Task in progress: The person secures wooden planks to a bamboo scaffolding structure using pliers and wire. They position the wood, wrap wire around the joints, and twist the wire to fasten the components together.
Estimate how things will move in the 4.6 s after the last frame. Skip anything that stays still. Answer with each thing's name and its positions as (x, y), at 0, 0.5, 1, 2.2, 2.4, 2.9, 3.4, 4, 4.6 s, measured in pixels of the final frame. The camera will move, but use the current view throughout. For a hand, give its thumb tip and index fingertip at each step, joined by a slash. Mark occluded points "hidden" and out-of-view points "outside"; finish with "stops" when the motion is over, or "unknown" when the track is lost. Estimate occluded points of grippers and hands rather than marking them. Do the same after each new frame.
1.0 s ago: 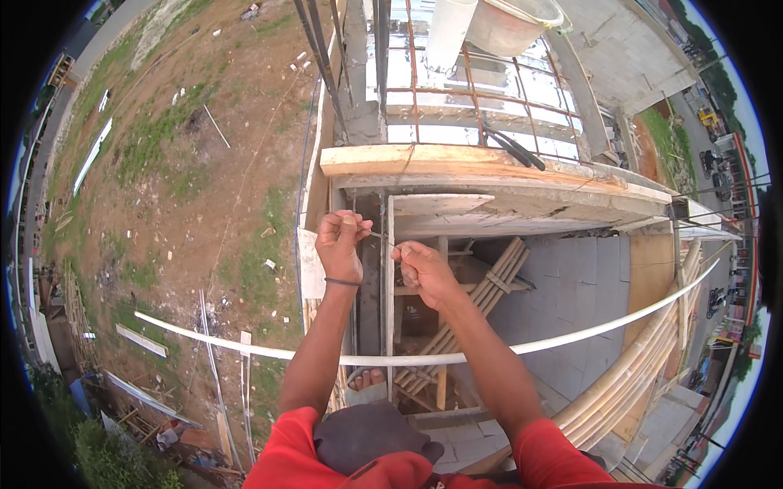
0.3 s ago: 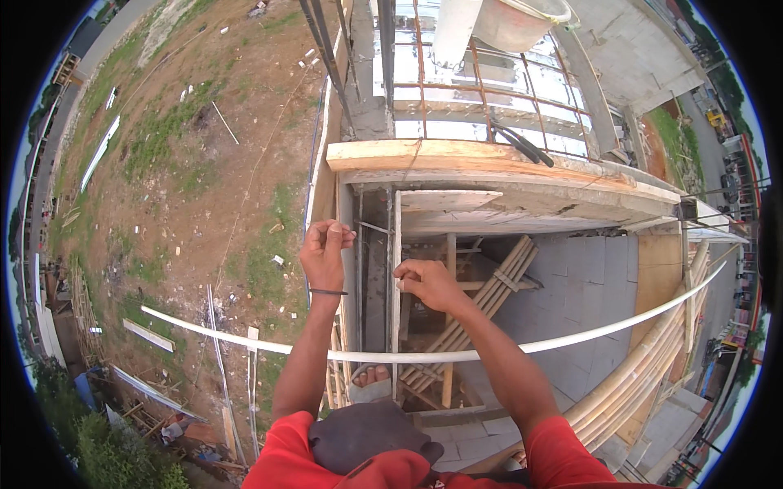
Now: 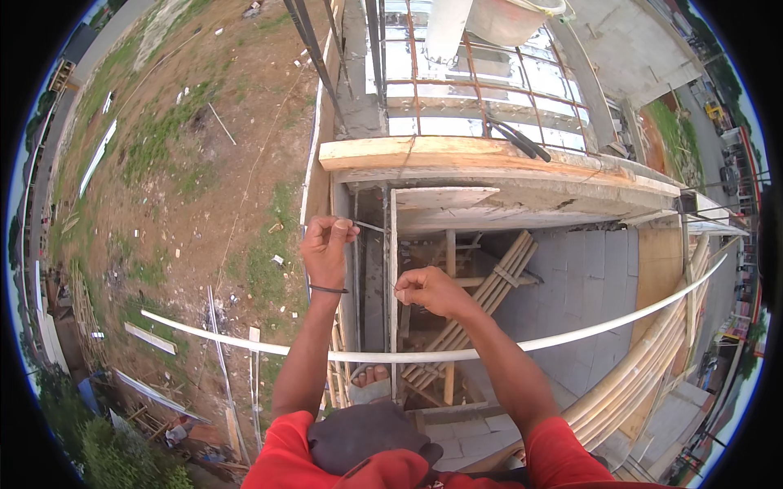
thin metal tie wire: (374, 260) (386, 268) (397, 261) (398, 261) (397, 263) (400, 258) (391, 266) (400, 250) (404, 261)
left hand: (340, 219)/(342, 219) (372, 223)/(372, 223) (393, 237)/(389, 233) (390, 239)/(386, 241) (384, 238)/(378, 235) (398, 243)/(406, 229) (379, 225)/(394, 226) (383, 223)/(393, 217) (365, 223)/(385, 214)
right hand: (398, 295)/(399, 294) (397, 307)/(393, 310) (405, 279)/(402, 288) (401, 274)/(391, 279) (399, 275)/(398, 272) (405, 268)/(397, 273) (400, 285)/(389, 293) (408, 266)/(399, 273) (416, 274)/(403, 278)

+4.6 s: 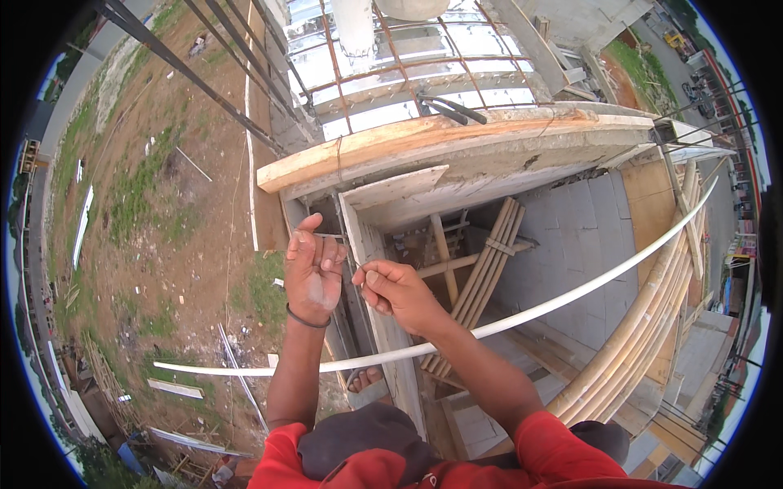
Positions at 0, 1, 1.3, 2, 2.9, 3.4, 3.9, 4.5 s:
thin metal tie wire: (350, 264) (362, 260) (362, 257) (361, 263) (363, 258) (367, 260) (369, 262) (368, 254)
left hand: (301, 238)/(320, 223) (349, 255)/(356, 261) (331, 247)/(343, 254) (329, 251)/(344, 256) (354, 257)/(357, 253) (361, 257)/(358, 256) (363, 259)/(363, 263) (361, 255)/(360, 265)
right hand: (367, 274)/(356, 280) (374, 262)/(372, 259) (384, 261)/(384, 263) (381, 266)/(381, 258) (371, 259)/(374, 255) (372, 260)/(378, 258) (375, 255)/(379, 267) (379, 266)/(382, 255)

